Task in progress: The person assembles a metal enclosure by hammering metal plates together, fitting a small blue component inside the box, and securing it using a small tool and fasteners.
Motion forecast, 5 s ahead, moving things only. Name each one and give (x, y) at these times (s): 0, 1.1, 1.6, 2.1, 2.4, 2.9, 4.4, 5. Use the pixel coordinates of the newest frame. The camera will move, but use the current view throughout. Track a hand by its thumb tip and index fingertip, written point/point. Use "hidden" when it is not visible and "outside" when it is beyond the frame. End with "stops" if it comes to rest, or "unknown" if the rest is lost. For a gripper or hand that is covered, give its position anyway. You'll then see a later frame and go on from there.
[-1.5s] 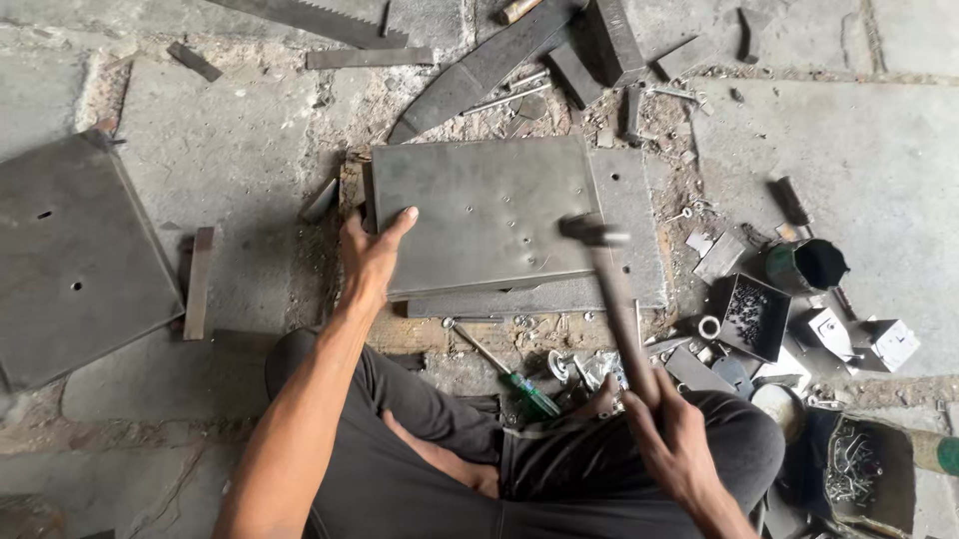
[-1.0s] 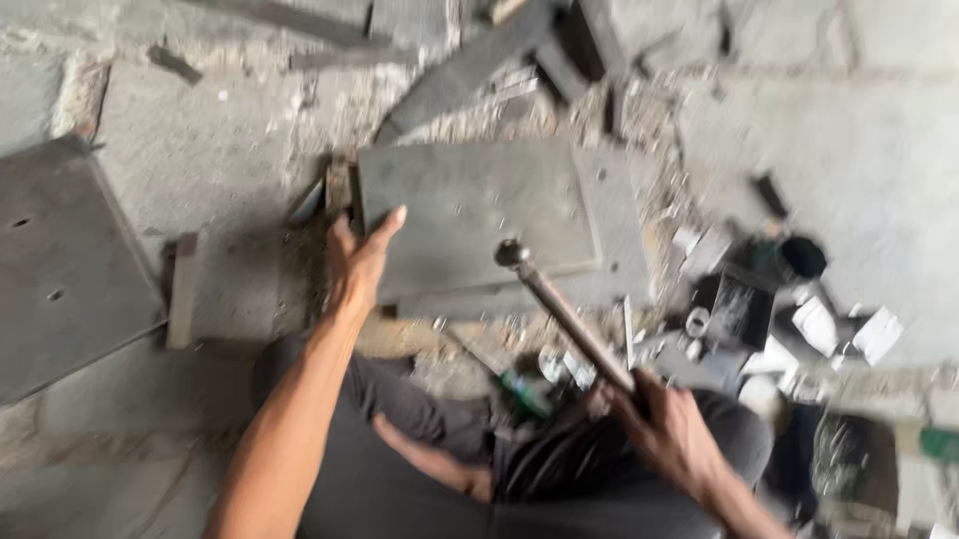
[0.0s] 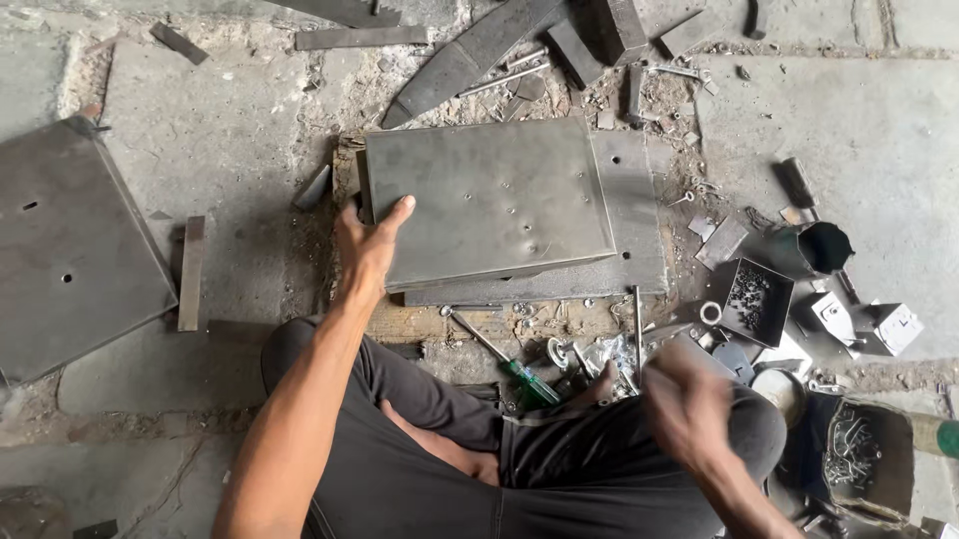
gray sheet-metal box: (489, 202) (493, 201) (489, 202) (480, 214) (491, 199) (479, 208) (471, 215) (162, 199)
ball-peen hammer with dark handle: hidden (847, 412) (712, 337) (606, 277) (600, 279) (592, 281) (529, 423) (529, 423)
left hand: (408, 204)/(374, 199) (414, 205)/(377, 203) (414, 198)/(352, 197) (416, 197)/(363, 194) (412, 202)/(380, 198) (412, 199)/(388, 196) (379, 232)/(360, 225) (30, 340)/(29, 348)
right hand: (634, 364)/(636, 352) (663, 388)/(674, 374) (656, 356)/(650, 367) (637, 354)/(644, 373) (676, 331)/(652, 347) (637, 350)/(649, 371) (565, 419)/(570, 419) (567, 247)/(590, 251)

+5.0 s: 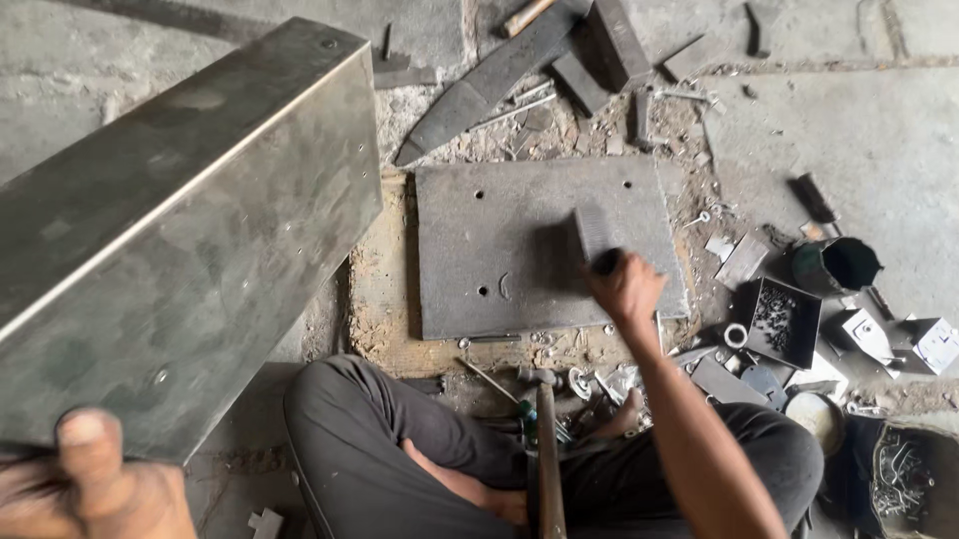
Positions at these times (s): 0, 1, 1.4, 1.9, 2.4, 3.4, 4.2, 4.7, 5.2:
gray sheet-metal box: (187, 255) (477, 271) (455, 273) (468, 266) (469, 265) (481, 263) (506, 272) (510, 271) (496, 271)
ball-peen hammer with dark handle: (548, 449) (555, 447) (619, 346) (565, 264) (568, 271) (628, 261) (719, 350) (709, 344) (709, 344)
long rectangular steel block: (593, 240) (651, 224) stops
left hand: (70, 403)/(69, 409) (391, 299)/(400, 305) (439, 307)/(442, 245) (483, 314)/(478, 238) (489, 312)/(479, 235) (510, 309)/(481, 233) (497, 346)/(513, 325) (494, 344)/(500, 323) (492, 347)/(493, 323)
right hand: (583, 270)/(607, 273) (544, 460)/(570, 422) (629, 417)/(642, 358) (607, 305)/(598, 274) (609, 310)/(599, 283) (670, 317)/(672, 283) (770, 402)/(765, 381) (776, 374)/(776, 364) (804, 375)/(795, 367)

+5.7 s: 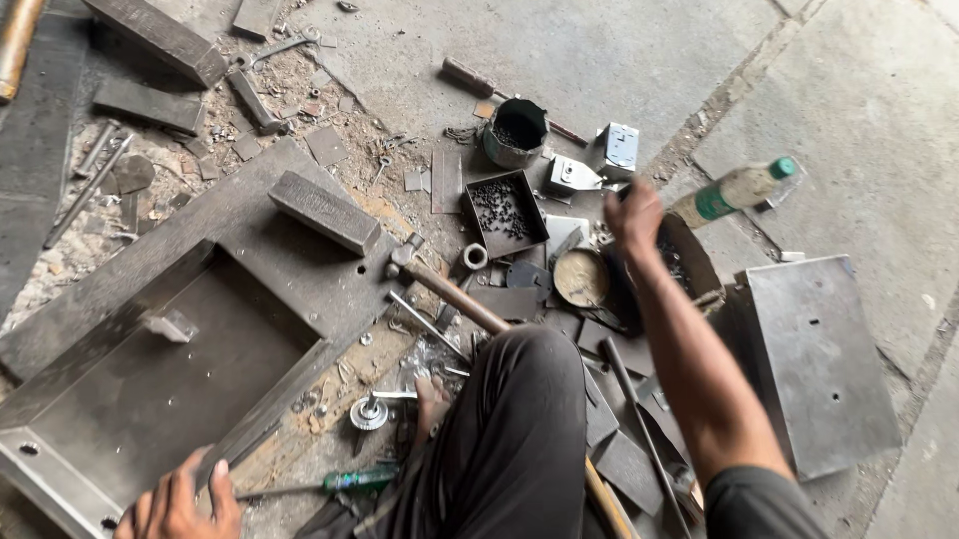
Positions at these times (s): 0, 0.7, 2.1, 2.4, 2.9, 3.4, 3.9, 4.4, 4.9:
gray sheet-metal box: (157, 382) (177, 364) (178, 425) (152, 463) (169, 470) (161, 458) (143, 475) (148, 471) (194, 455)
blue lock component with metal bracket: (619, 148) hidden (141, 469) (141, 469) (141, 469) (201, 468) (208, 439) (235, 432) (251, 437)
left hand: (221, 469)/(206, 462) (211, 448)/(206, 442) (217, 508)/(207, 504) outside outside/(229, 521) (263, 478)/(229, 430) (244, 462)/(214, 412) (245, 459)/(218, 410) (280, 491)/(263, 465)

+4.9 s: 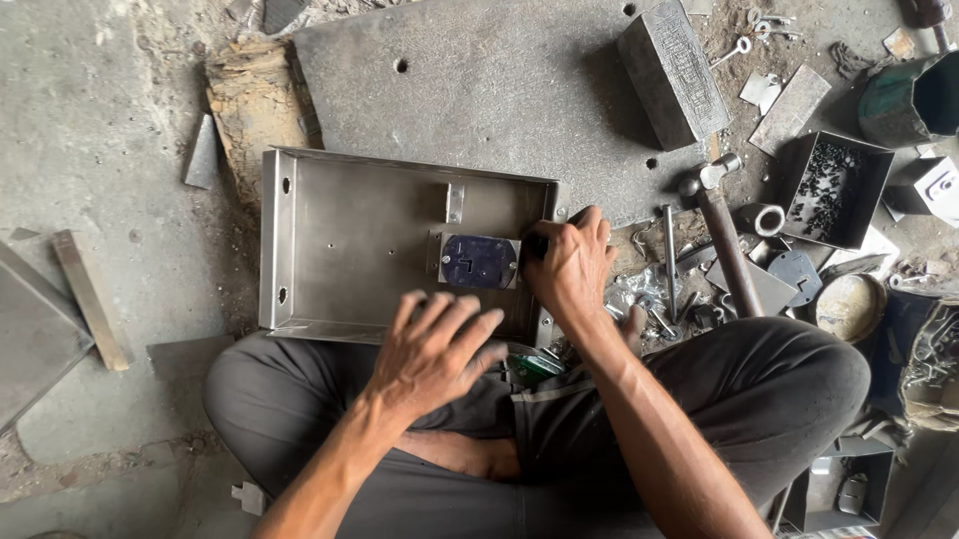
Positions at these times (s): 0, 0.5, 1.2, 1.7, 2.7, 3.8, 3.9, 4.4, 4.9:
gray sheet-metal box: (408, 249) (406, 261) (411, 263) (412, 262) (411, 262) (394, 261) (395, 263) (421, 280) (421, 280)
blue lock component with metal bracket: (478, 262) (478, 262) (486, 283) (488, 284) (489, 284) (476, 280) stops
left hand: (494, 342)/(492, 310) (462, 374)/(458, 367) (486, 313)/(496, 260) (485, 315)/(497, 262) (483, 316)/(496, 263) (470, 312)/(483, 255) (470, 313)/(485, 256) (314, 357)/(293, 323) (312, 320)/(291, 308)
right hand: (536, 254)/(535, 229) (541, 270)/(547, 241) (572, 295)/(571, 292) (529, 307)/(532, 294) (523, 300)/(525, 282) (604, 282)/(619, 261) (606, 296)/(620, 272) (619, 335)/(634, 308) (782, 459)/(813, 449)

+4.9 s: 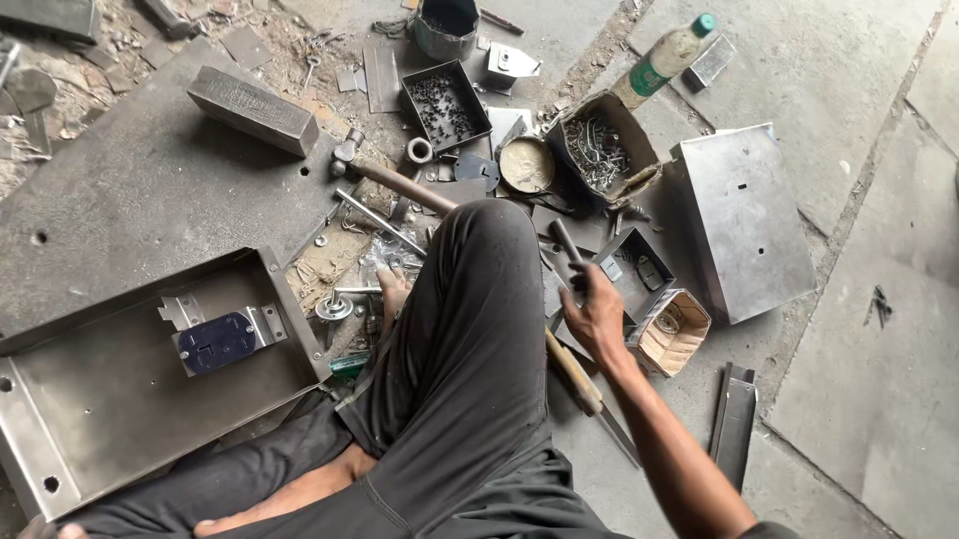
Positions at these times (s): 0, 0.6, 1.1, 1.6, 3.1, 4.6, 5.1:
gray sheet-metal box: (150, 382) (150, 382) (176, 360) (200, 357) (134, 384) outside (33, 346)
flat dark steel block: (566, 255) (618, 265) (366, 315) (290, 311) (289, 360) hidden hidden
left hand: (110, 482)/(81, 487) (47, 477)/(13, 451) (186, 277)/(183, 245) (185, 276)/(196, 262) (167, 354)/(179, 300) (7, 311)/outside (73, 290)/(20, 263)
right hand: (565, 289)/(576, 267) (602, 269)/(597, 273) (373, 278)/(377, 305) (281, 279)/(296, 311) (268, 338)/(281, 359) (152, 251)/(136, 221) (129, 229)/(107, 216)

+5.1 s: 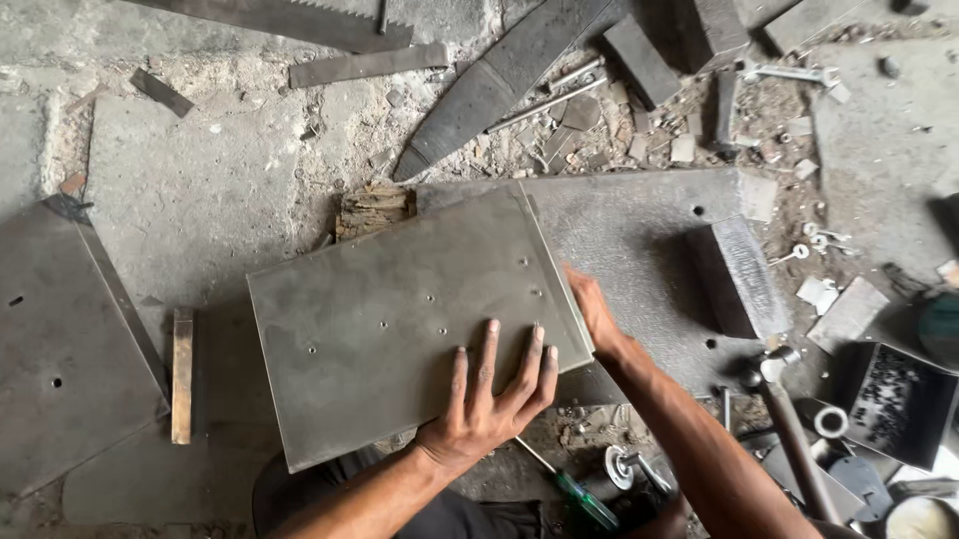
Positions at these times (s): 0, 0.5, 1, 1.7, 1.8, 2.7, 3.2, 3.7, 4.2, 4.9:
gray sheet-metal box: (420, 322) (416, 344) (422, 335) (421, 338) (424, 339) (421, 337) (418, 334) (425, 356) (413, 349) (431, 334)
ball-peen hammer with dark handle: (797, 446) (803, 452) (868, 403) (696, 361) (700, 367) (733, 387) (630, 373) (649, 368) (830, 378) (652, 355)
left hand: (537, 377)/(546, 348) (530, 383)/(543, 368) (531, 375)/(547, 366) (536, 376)/(548, 368) (539, 378)/(551, 369) (533, 374)/(547, 362) (530, 377)/(547, 366) (538, 379)/(550, 368) (533, 384)/(545, 375) (539, 382)/(553, 375)
right hand: (547, 295)/(537, 268) (788, 425)/(818, 409) (870, 446)/(879, 441) (688, 497)/(704, 467) (687, 486)/(702, 463) (883, 499)/outside (670, 489)/(684, 472) (677, 491)/(680, 477) outside/(762, 538) (697, 474)/(707, 433)

